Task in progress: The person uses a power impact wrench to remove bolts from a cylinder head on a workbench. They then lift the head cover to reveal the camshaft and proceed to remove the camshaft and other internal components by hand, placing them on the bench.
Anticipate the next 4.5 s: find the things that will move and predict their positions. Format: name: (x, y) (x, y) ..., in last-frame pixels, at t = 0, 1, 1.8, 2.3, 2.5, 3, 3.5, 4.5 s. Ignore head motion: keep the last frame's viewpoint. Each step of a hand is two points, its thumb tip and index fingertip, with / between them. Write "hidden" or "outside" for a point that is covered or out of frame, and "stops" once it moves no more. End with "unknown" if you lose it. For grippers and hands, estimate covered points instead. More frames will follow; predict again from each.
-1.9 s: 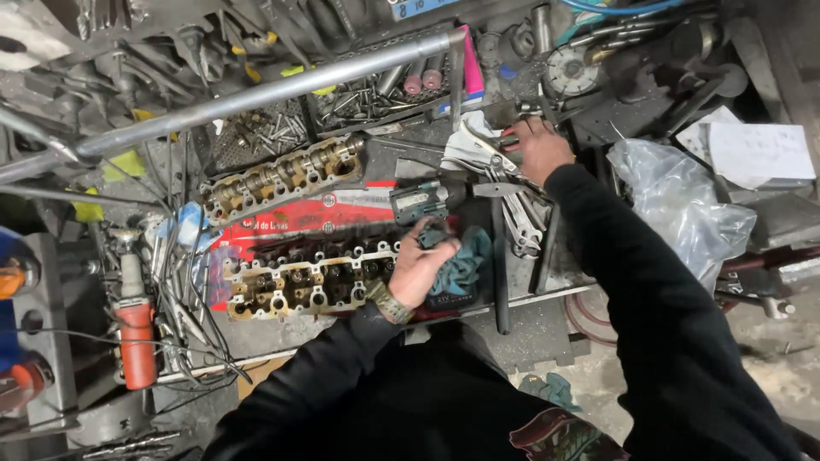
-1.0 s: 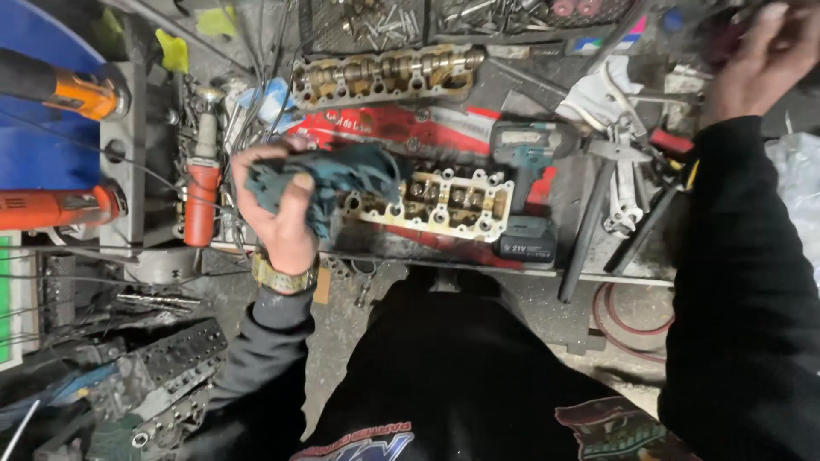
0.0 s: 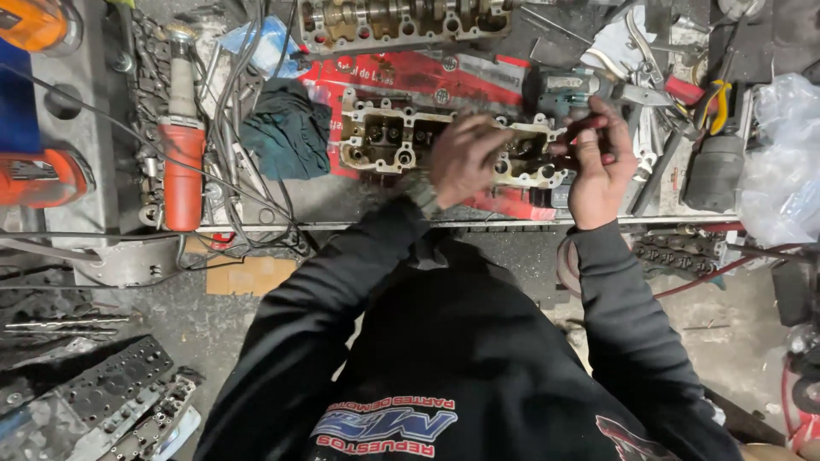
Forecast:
red-handled needle-nose pliers: (579, 133) (560, 157) (561, 138) (652, 94) (593, 110) (558, 136) (571, 131) (623, 155)
left hand: (502, 145)/(511, 137) (527, 157)/(541, 150) (507, 153)/(538, 127) (501, 138)/(527, 113) (520, 100)/(553, 130) (512, 159)/(518, 150) (512, 159)/(519, 157) (505, 136)/(525, 137)
right hand: (590, 126)/(589, 103) (591, 134)/(573, 149) (584, 126)/(566, 145) (815, 84)/(768, 78) (663, 72)/(661, 72) (576, 131)/(569, 106) (559, 134)/(554, 97) (665, 111)/(641, 123)

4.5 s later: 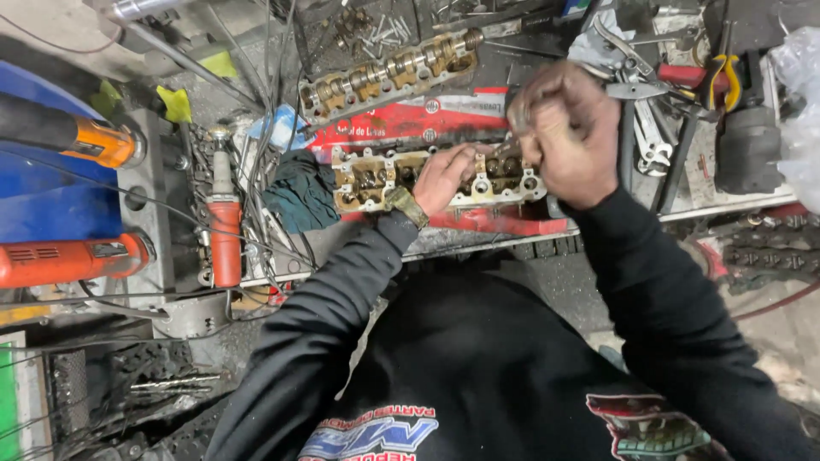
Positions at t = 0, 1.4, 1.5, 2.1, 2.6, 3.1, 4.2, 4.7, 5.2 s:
red-handled needle-nose pliers: (515, 141) (459, 138) (441, 134) (445, 137) (433, 154) (395, 119) (329, 114) (385, 141) (381, 154)
aluminium cylinder head: (438, 179) (418, 168) (415, 163) (416, 152) (409, 156) stops
bunch of small metal valve-train parts: hidden hidden hidden hidden hidden (404, 175) (381, 161) hidden hidden
left hand: (468, 153)/(491, 150) (455, 157)/(466, 150) (433, 134)/(451, 143) (428, 147)/(438, 157) (436, 155)/(444, 161) (407, 139)/(416, 175) (373, 116)/(404, 153) (398, 165)/(406, 160) (388, 158)/(399, 158)
right hand: (531, 95)/(526, 111) (480, 98)/(474, 126) (475, 96)/(462, 124) (450, 134)/(445, 93) (429, 137)/(435, 158) (397, 115)/(400, 58) (338, 54)/(349, 60) (379, 145)/(370, 116) (378, 132)/(382, 157)

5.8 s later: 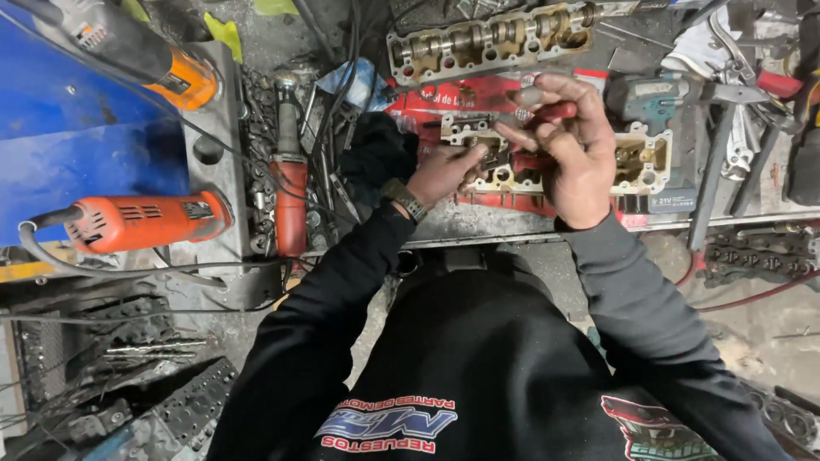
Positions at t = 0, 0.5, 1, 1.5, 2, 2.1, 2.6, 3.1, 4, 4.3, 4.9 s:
red-handled needle-nose pliers: (538, 134) (502, 146) (490, 146) (530, 144) (500, 141) (491, 142) (478, 151) (473, 155) (714, 158) (784, 193) (739, 134)
bunch of small metal valve-train parts: (474, 172) (471, 167) (467, 163) (464, 159) hidden hidden hidden hidden (481, 57) outside (490, 3)
left hand: (481, 151)/(481, 177) (482, 168)/(484, 172) (468, 137)/(475, 155) (464, 130)/(479, 151) (445, 149)/(449, 167) (456, 155)/(456, 150) (466, 168)/(466, 163) (454, 148)/(454, 163) (474, 36)/(486, 47) outside (488, 62)/(493, 49)
right hand: (546, 131)/(547, 81) (500, 146)/(500, 130) (491, 134)/(486, 146) (563, 87)/(551, 91) (508, 136)/(498, 93) (486, 145)/(478, 107) (466, 154)/(455, 133) (471, 145)/(460, 143) (785, 148)/outside outside (764, 112)/(753, 107)

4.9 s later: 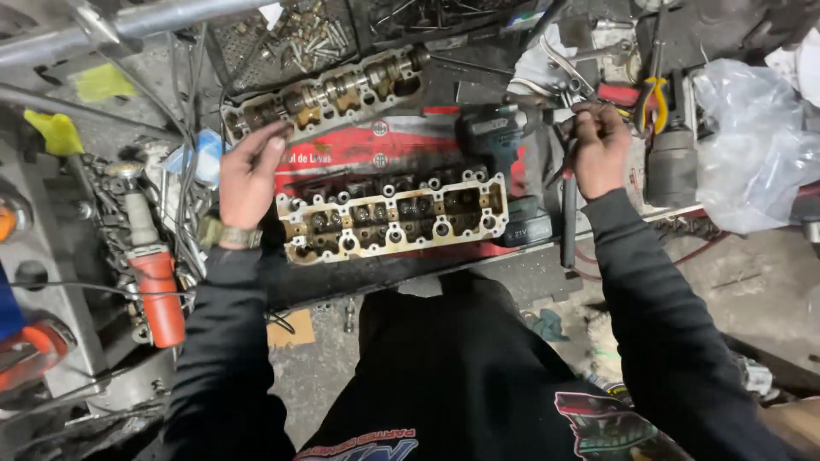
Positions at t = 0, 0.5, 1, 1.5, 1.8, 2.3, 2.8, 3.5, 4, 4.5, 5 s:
teal shop rag: (234, 226) (234, 226) (238, 218) (214, 225) (230, 242) stops
red-handled needle-nose pliers: (574, 138) (553, 153) stops
aluminium cylinder head: (392, 218) (392, 218) (392, 218) (392, 218) (420, 228) (410, 229) (405, 286) (396, 239) (400, 225) (396, 213) (402, 232)
teal cordless impact wrench: (500, 143) (500, 143) (506, 155) (506, 147) (506, 160) stops
left hand: (279, 142)/(283, 124) (279, 249)/(277, 226) (285, 250)/(262, 212) (229, 255)/(213, 248) (349, 291)/(293, 215) (339, 281)/(292, 226) (319, 319)/(283, 287) (285, 283)/(289, 275) (298, 276)/(297, 260) (280, 274)/(313, 265) (287, 284)/(299, 260)
right hand: (590, 114)/(579, 110) (506, 192)/(516, 191) (497, 242)/(536, 211) (525, 230)/(533, 192) (515, 253)/(522, 178) (505, 250)/(514, 168) (500, 273)/(501, 215) (501, 190)/(499, 187) (498, 176)/(504, 167) (487, 139)/(483, 138) (486, 149)/(476, 149)

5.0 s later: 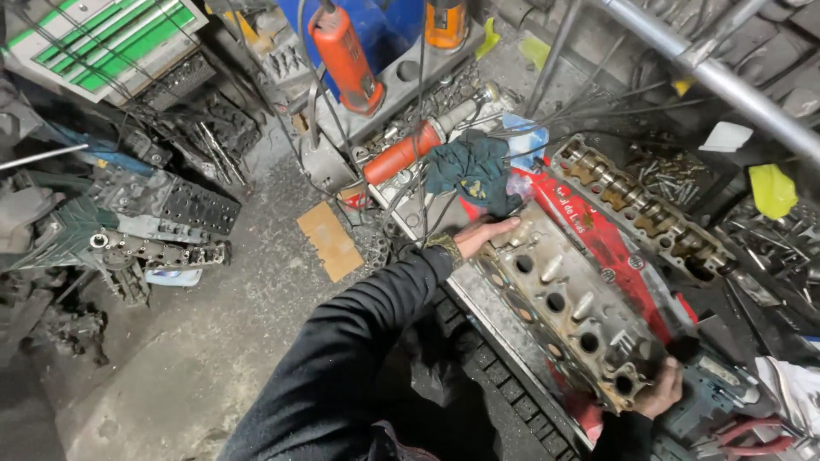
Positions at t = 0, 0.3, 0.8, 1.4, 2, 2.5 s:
aluminium cylinder head: (570, 307) (546, 308) (366, 200) (385, 85) (509, 55) (522, 92)
left hand: (514, 221)/(518, 225) (471, 221)/(461, 221) (252, 163)/(274, 148) (268, 42)/(289, 25) outside outside
right hand: (671, 364)/(659, 354) (687, 363)/(667, 349) (519, 170)/(490, 183) (529, 90)/(502, 91) (700, 74)/(712, 63) (670, 132)/(618, 99)

